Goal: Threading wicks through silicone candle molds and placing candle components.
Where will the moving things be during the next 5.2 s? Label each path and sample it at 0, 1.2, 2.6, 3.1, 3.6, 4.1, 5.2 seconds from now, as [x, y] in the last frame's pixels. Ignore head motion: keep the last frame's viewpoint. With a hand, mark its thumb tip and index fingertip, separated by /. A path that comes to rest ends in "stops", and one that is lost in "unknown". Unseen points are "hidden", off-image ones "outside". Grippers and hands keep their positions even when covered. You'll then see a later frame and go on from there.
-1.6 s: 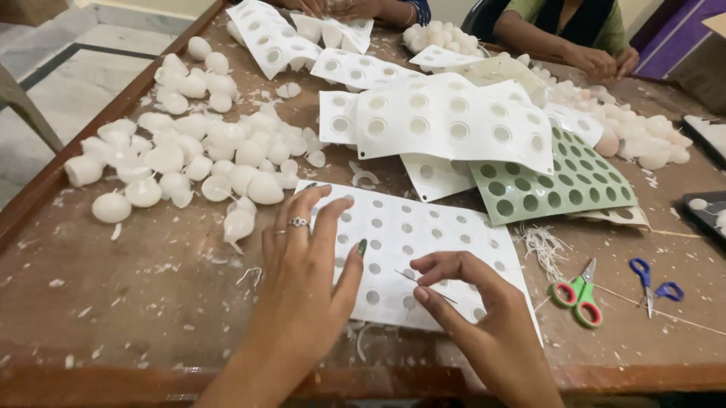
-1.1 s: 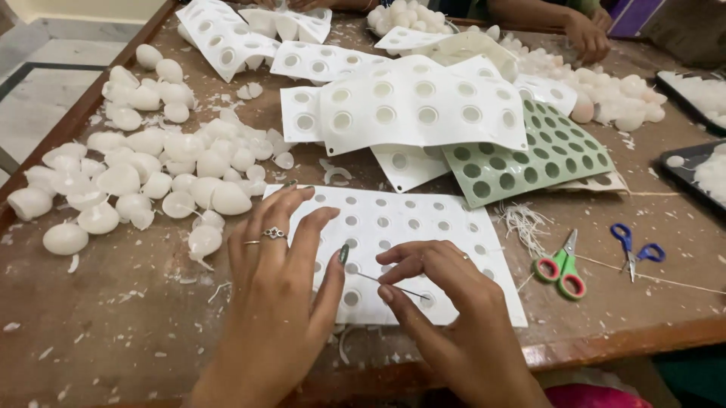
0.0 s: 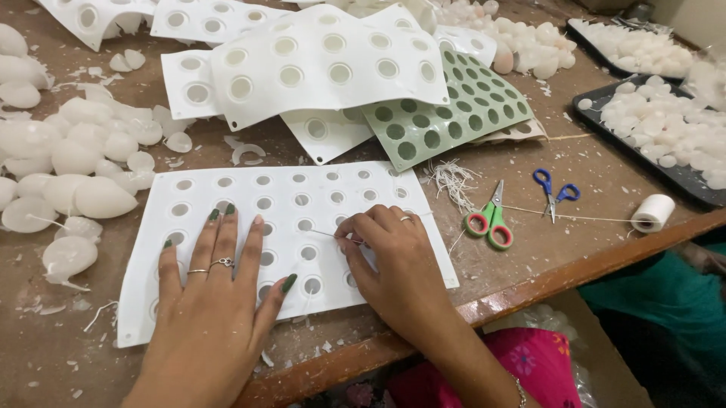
thin metal needle: [335, 236] [337, 237] [336, 246] [338, 236] [341, 226] [339, 222] [362, 250]
left hand: [281, 286]/[258, 218] [284, 284]/[260, 219] [290, 299]/[297, 260] [304, 304]/[299, 267] [307, 308]/[300, 269] [305, 306]/[300, 271] [297, 313]/[301, 265]
right hand: [343, 244]/[345, 235] [347, 246]/[349, 236] [345, 261]/[350, 252] [345, 246]/[352, 246] [347, 240]/[348, 231] [351, 237]/[348, 222] [378, 251]/[376, 244]

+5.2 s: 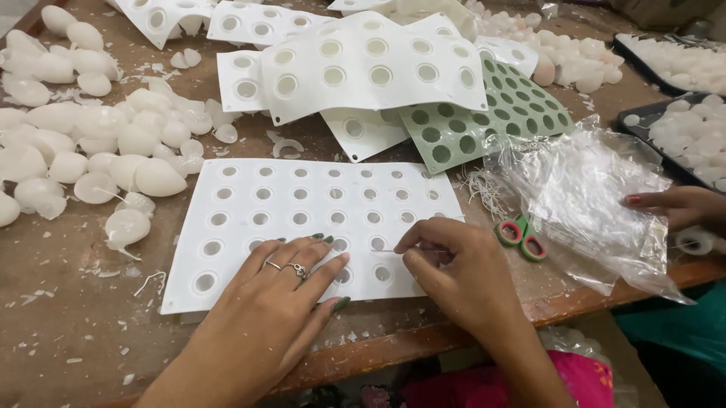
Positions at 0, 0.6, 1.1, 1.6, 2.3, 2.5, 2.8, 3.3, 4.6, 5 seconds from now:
white silicone mold with rows of small round cavities: [329, 227] [329, 227] [329, 227] [329, 227] [329, 227] [329, 227] [322, 220] [309, 229] [340, 227] [339, 228]
thin metal needle: [395, 250] [388, 263] [387, 255] [485, 216] [584, 177] [572, 171] [477, 194] hidden hidden hidden
clear plastic bag: [579, 210] [579, 210] [579, 210] [579, 210] [593, 210] [566, 205] [515, 247] [459, 235] [513, 237] [513, 237]
clear plastic bag: hidden hidden hidden hidden hidden hidden [567, 189] [567, 189] [561, 194] [667, 167]
left hand: [331, 305]/[337, 260] [333, 306]/[339, 259] [336, 306]/[342, 263] [357, 326]/[355, 256] [359, 313]/[367, 257] [383, 308]/[395, 238] [341, 243]/[333, 230] [376, 265]/[364, 252] [371, 302]/[408, 262] [365, 299]/[401, 258]
right hand: [411, 253]/[408, 246] [397, 268]/[397, 257] [400, 264]/[399, 252] [451, 215]/[449, 218] [562, 213]/[590, 203] [550, 198]/[575, 195] [465, 231]/[482, 219] [483, 204]/[488, 193] [565, 202]/[636, 199] [704, 185]/[712, 189]

